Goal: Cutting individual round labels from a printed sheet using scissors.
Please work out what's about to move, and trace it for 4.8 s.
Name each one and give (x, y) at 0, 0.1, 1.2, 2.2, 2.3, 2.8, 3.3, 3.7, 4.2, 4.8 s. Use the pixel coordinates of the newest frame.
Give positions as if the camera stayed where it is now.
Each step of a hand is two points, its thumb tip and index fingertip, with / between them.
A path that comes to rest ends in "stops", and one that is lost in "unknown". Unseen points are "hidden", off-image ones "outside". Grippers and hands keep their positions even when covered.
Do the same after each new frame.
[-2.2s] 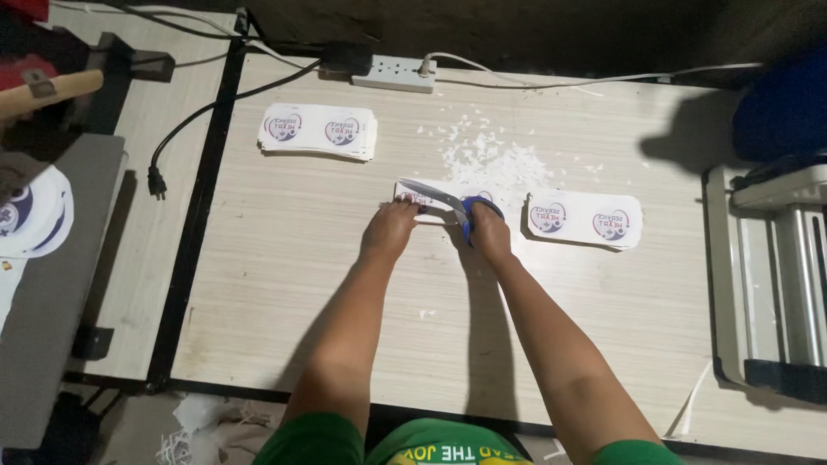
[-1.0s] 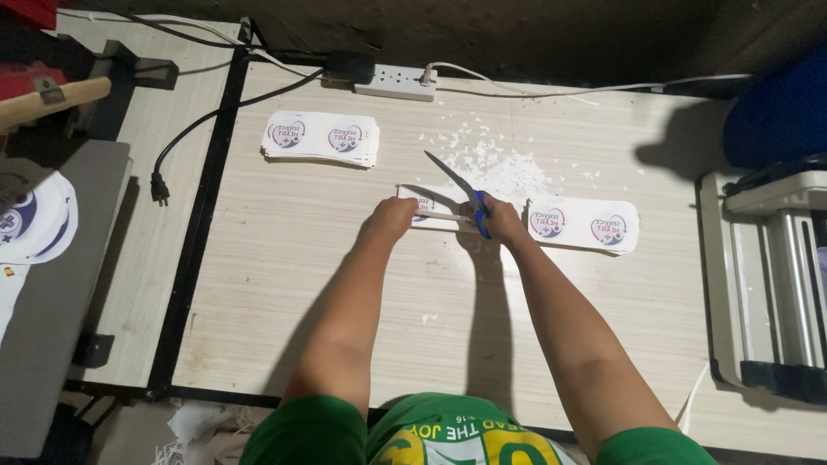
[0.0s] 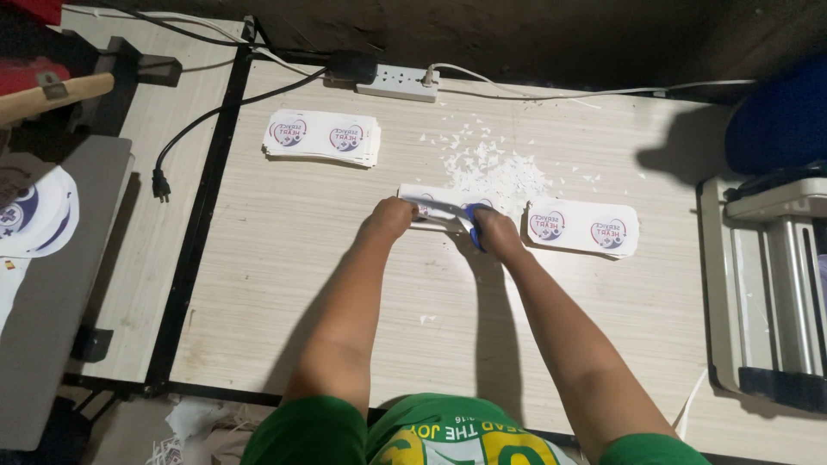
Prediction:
blue-handled scissors: (463, 214) (462, 215) (524, 220) (515, 215) (517, 210) (525, 188) (537, 166) (517, 202) (518, 203) (529, 178)
white sheet with two round logos: (446, 205) (446, 204) (434, 171) (452, 193) (455, 198) (463, 220) (453, 179) (431, 167) (427, 160) (464, 187)
left hand: (412, 213)/(414, 213) (412, 211)/(410, 212) (439, 187)/(444, 180) (444, 203)/(439, 180) (448, 207)/(446, 185) (451, 225)/(446, 199) (467, 204)/(472, 188) (439, 182)/(446, 178) (435, 178)/(438, 177) (453, 197)/(456, 187)
right hand: (477, 226)/(474, 222) (480, 227)/(475, 220) (506, 236)/(511, 243) (519, 235)/(505, 245) (521, 228)/(505, 239) (510, 212)/(510, 217) (504, 183)/(511, 186) (529, 225)/(508, 232) (516, 226)/(515, 234) (542, 202)/(519, 210)

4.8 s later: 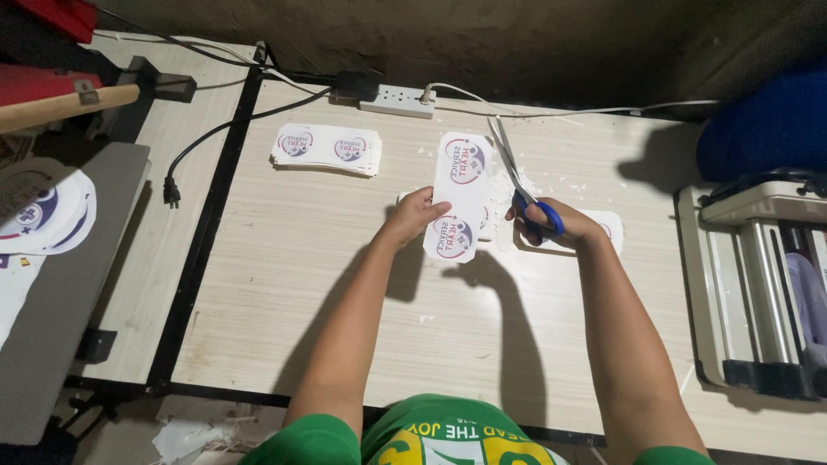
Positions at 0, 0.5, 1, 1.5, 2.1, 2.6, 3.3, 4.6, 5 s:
blue-handled scissors: (519, 189) (518, 191) (538, 178) (653, 204) (636, 210) (463, 214) (466, 205) (472, 202) (457, 178)
white sheet with two round logos: (459, 198) (460, 200) (489, 235) (583, 214) (568, 212) stops
white sheet with two round logos: (483, 222) (483, 222) (483, 222) (483, 222) (483, 222) (483, 222) (483, 222) (444, 195) (434, 188)
left hand: (449, 206)/(451, 197) (450, 209)/(452, 201) (471, 238)/(469, 223) (528, 216)/(538, 207) (532, 223)/(534, 208) (402, 214)/(394, 201) (392, 213)/(394, 210) (422, 203)/(417, 204) (435, 203)/(419, 185)
right hand: (532, 209)/(510, 219) (517, 212)/(514, 224) (529, 206)/(531, 204) (628, 223)/(633, 224) (619, 229)/(636, 227) (473, 234)/(476, 223) (477, 227)/(478, 218) (483, 219)/(484, 210) (444, 205)/(449, 204)

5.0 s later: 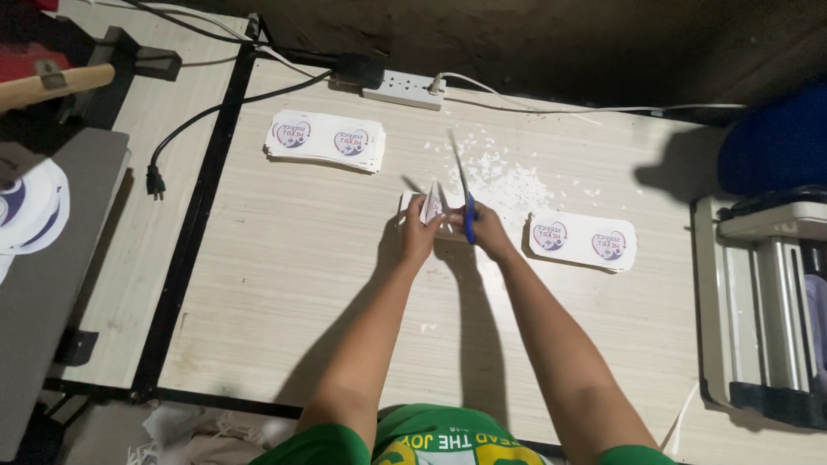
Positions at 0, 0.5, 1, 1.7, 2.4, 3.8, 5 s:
blue-handled scissors: (465, 191) (479, 183) (525, 199) (514, 227) (525, 218) (544, 216) (526, 210)
white sheet with two round logos: (442, 209) (444, 203) (438, 176) (441, 172) (455, 199) (446, 170) (451, 200)
left hand: (441, 216)/(424, 196) (445, 228)/(422, 186) (429, 196)/(438, 203) (426, 191)/(435, 199) (433, 192)/(433, 181) (425, 183)/(430, 183) (442, 183)/(437, 173)
right hand: (450, 220)/(456, 218) (456, 202)/(457, 202) (495, 216)/(498, 217) (522, 245)/(503, 255) (527, 240)/(512, 245) (545, 233)/(532, 241) (527, 233)/(523, 238)

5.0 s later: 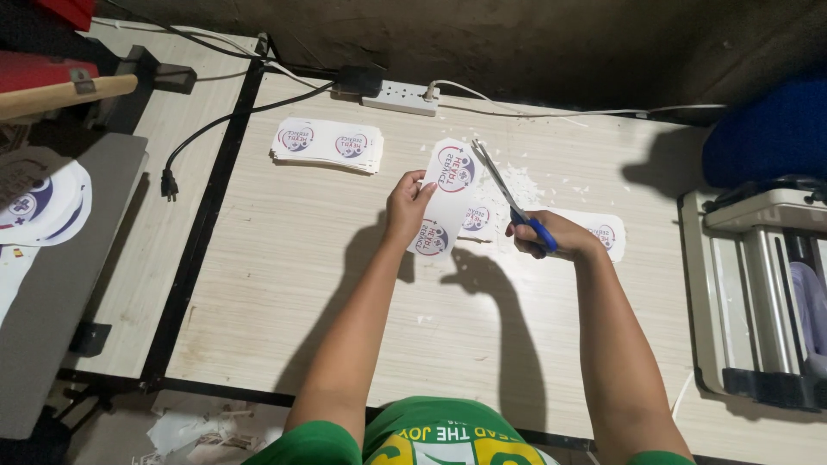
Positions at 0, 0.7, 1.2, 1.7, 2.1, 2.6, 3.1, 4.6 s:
blue-handled scissors: (514, 208) (581, 190) (647, 231) (610, 218) (461, 221) (454, 226) (457, 225) (513, 200)
white sheet with two round logos: (443, 200) (518, 221) (594, 235) (582, 234) stops
white sheet with two round logos: (468, 217) (468, 217) (468, 217) (468, 217) (468, 217) (468, 217) (468, 217) (451, 217)
left hand: (435, 185)/(431, 175) (480, 229)/(480, 208) (540, 247)/(545, 234) (500, 231)/(504, 218) (425, 218)/(413, 208) (408, 217)/(404, 212) (421, 218)/(413, 214) (405, 218)/(401, 215)
right hand: (515, 229)/(512, 235) (561, 211)/(563, 209) (632, 250)/(636, 246) (603, 242)/(614, 227) (471, 239)/(474, 222) (473, 240)/(472, 232) (472, 240)/(474, 229) (497, 219)/(498, 219)

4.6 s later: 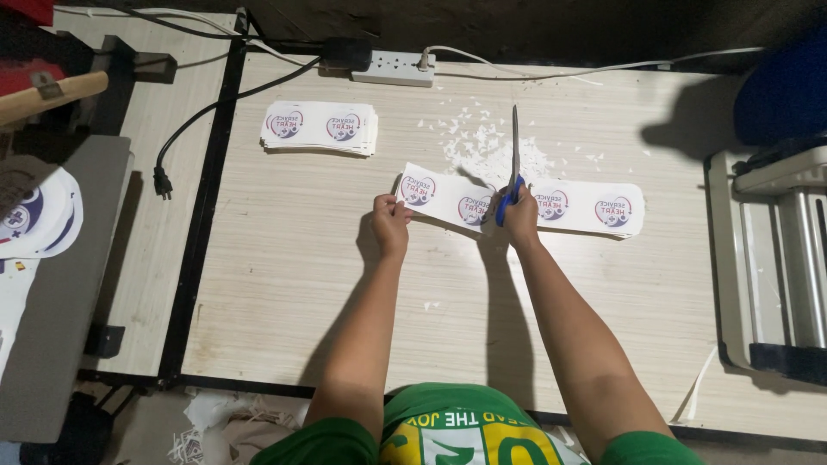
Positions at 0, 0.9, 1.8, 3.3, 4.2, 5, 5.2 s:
blue-handled scissors: (514, 173) (505, 168) (490, 207) (532, 156) (505, 201) (510, 190) (512, 186)
white sheet with two round logos: (447, 199) (435, 192) (411, 156) (452, 159) (417, 156) (449, 192) (449, 192)
left hand: (402, 201)/(397, 199) (413, 191)/(395, 186) (405, 171)/(405, 159) (464, 209)/(460, 186) (417, 175)/(423, 175) (437, 200)/(434, 172) (439, 200)/(436, 172)
right hand: (498, 195)/(499, 195) (482, 193)/(486, 189) (498, 231)/(477, 231) (499, 175)/(504, 173) (515, 223)/(496, 228) (523, 209)/(503, 219) (529, 206)/(507, 217)

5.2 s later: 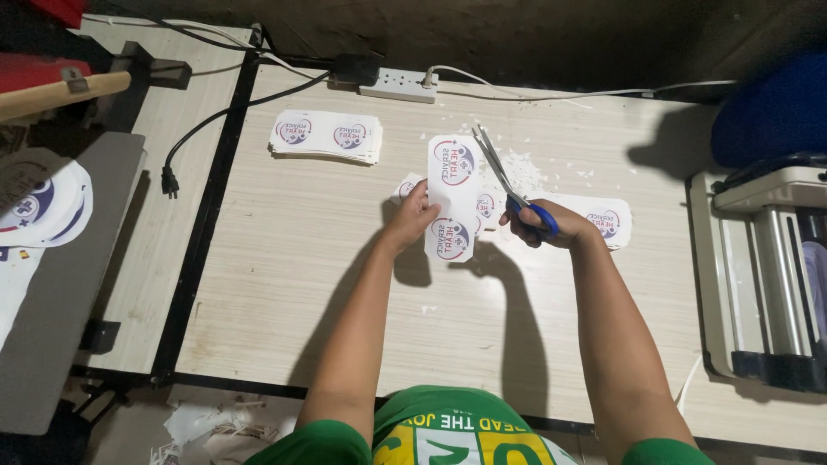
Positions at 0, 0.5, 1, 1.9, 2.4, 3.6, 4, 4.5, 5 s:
blue-handled scissors: (510, 194) (519, 186) (634, 195) (591, 215) (480, 210) (495, 219) (494, 222) (493, 209) (522, 174)
white sheet with two round logos: (451, 199) (453, 222) (554, 221) (583, 220) stops
white sheet with two round logos: (416, 195) (416, 195) (416, 195) (455, 210) (447, 213) (416, 176) (405, 176) (432, 203) (454, 213)
left hand: (441, 206)/(439, 181) (441, 222)/(445, 192) (508, 214)/(518, 203) (471, 198)/(464, 182) (409, 207)/(401, 197) (410, 188)/(412, 183) (403, 187)/(403, 181) (420, 196)/(418, 184) (421, 206)/(436, 199)
right hand: (526, 211)/(504, 224) (505, 216)/(512, 211) (609, 214)/(612, 211) (580, 237)/(589, 222) (487, 237)/(493, 228) (503, 238)/(483, 243) (487, 240)/(486, 246) (494, 230)/(487, 238) (495, 196)/(506, 200)

